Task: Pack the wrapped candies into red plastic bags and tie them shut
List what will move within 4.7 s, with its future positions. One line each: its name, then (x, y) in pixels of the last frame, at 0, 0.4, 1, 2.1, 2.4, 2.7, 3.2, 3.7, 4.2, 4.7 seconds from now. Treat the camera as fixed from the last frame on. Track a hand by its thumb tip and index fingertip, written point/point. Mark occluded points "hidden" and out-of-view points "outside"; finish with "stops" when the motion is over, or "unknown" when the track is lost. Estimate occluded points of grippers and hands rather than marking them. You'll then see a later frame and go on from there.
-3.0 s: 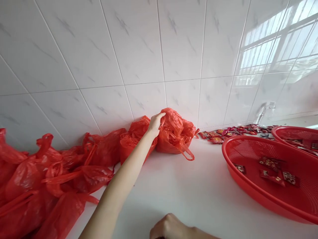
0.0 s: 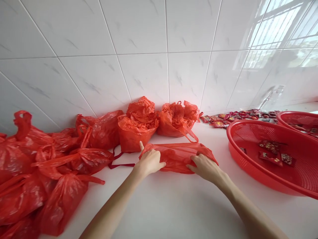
red plastic bag for candies: (178, 158) (182, 160) (178, 162) (174, 166) (176, 169) (179, 166) (176, 163) (177, 164) (178, 163) (178, 161)
left hand: (164, 163)/(157, 170) (171, 165)/(169, 174) (161, 168)/(160, 166) (161, 177)/(171, 160) (162, 182)/(172, 168) (162, 182)/(171, 165) (163, 161)/(170, 159) (154, 172)/(159, 171) (159, 172)/(162, 164) (159, 170)/(163, 160)
right hand: (190, 164)/(195, 169) (191, 170)/(193, 167) (190, 173)/(195, 169) (189, 179)/(190, 184) (182, 171)/(184, 177) (191, 171)/(191, 172) (189, 161)/(187, 162) (196, 170)/(192, 161) (195, 170)/(192, 163) (197, 163)/(196, 167)

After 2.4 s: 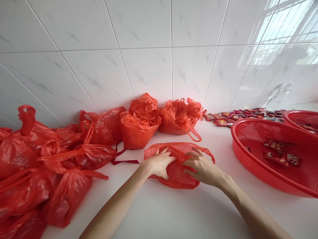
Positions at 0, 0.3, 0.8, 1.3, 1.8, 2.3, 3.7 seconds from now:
red plastic bag for candies: (178, 166) (181, 164) (178, 161) (179, 162) (181, 161) (180, 158) (179, 154)
left hand: (165, 179)/(174, 165) (165, 179)/(173, 162) (165, 158)/(172, 156) (156, 169)/(161, 168) (161, 169)/(164, 161) (161, 167)/(165, 157) (215, 216)/(220, 204)
right hand: (185, 169)/(186, 174) (194, 169)/(194, 169) (191, 159)/(189, 159) (198, 168)/(194, 158) (197, 168)/(194, 160) (199, 161)/(198, 165) (192, 151)/(190, 155)

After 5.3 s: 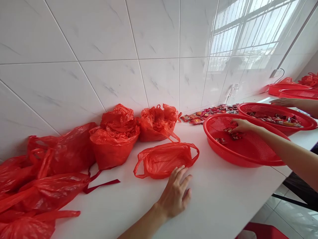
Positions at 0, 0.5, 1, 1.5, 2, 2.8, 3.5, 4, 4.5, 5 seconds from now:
handful of wrapped candies: (234, 133) (226, 137) (226, 140) (202, 134) (164, 165) (172, 159) (172, 163) (167, 162) (175, 162) (173, 167)
left hand: (187, 189)/(193, 177) (187, 190)/(193, 178) (188, 190)/(193, 178) (190, 192)/(197, 182) (191, 196)/(199, 190) (171, 166)/(171, 157) (171, 159)/(174, 160) (162, 151)/(165, 154) (175, 165)/(173, 159) (165, 164)/(169, 162)

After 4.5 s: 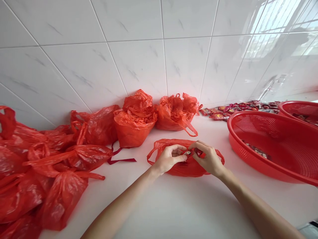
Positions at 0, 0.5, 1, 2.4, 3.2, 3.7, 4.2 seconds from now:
red bag stuffed with empty bags: (177, 113) (177, 113) (177, 113) (213, 78) (185, 105) (181, 115) (175, 112)
handful of wrapped candies: (190, 155) (186, 159) (180, 155) stops
left hand: (189, 157)/(187, 151) (179, 154)/(183, 153) (163, 138)/(167, 137) (205, 196)/(211, 196) unknown
right hand: (195, 152)/(190, 152) (189, 163)/(183, 154) (172, 124)/(182, 111) (224, 103)/(217, 100) (203, 126)/(199, 126) (186, 121)/(185, 119) (184, 111)/(198, 93)

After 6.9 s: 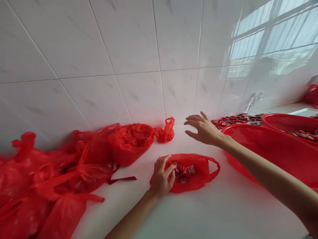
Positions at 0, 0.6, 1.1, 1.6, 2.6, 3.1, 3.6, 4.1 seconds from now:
red plastic bag for candies: (186, 173) (177, 170) (176, 170) (175, 172) (176, 168) (172, 165) (173, 170) (174, 170)
left hand: (171, 170)/(176, 167) (157, 170)/(160, 154) (156, 175)/(162, 153) (153, 173)/(163, 165) (178, 178)/(179, 176) (158, 167)/(166, 158) (156, 171)/(159, 163) (148, 172)/(157, 157)
right hand: (186, 131)/(183, 127) (185, 176)/(183, 162) (180, 175)/(180, 158) (178, 178)/(175, 169) (189, 165)/(187, 151) (195, 157)/(187, 145) (188, 168)/(182, 161) (197, 165)/(185, 150)

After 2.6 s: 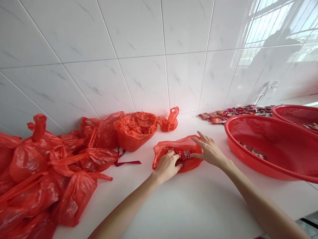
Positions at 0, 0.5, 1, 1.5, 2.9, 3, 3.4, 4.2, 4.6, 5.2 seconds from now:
red plastic bag for candies: (179, 154) (176, 151) (176, 156) (177, 156) (181, 144) (182, 144) (183, 143) (183, 141) (176, 140) (179, 144)
left hand: (181, 164)/(182, 162) (161, 152)/(169, 145) (159, 157)/(162, 149) (152, 157)/(160, 144) (185, 112)/(184, 106) (186, 107)/(184, 107) (181, 97)/(178, 104) (162, 137)/(151, 115) (161, 124)/(160, 129) (163, 143)/(164, 134)
right hand: (192, 153)/(190, 140) (198, 146)/(191, 133) (190, 155)/(185, 149) (199, 152)/(188, 139) (175, 95)/(168, 96) (174, 97)/(167, 94) (180, 123)/(181, 117) (194, 111)/(189, 116) (197, 109)/(193, 116) (188, 123)/(185, 124)

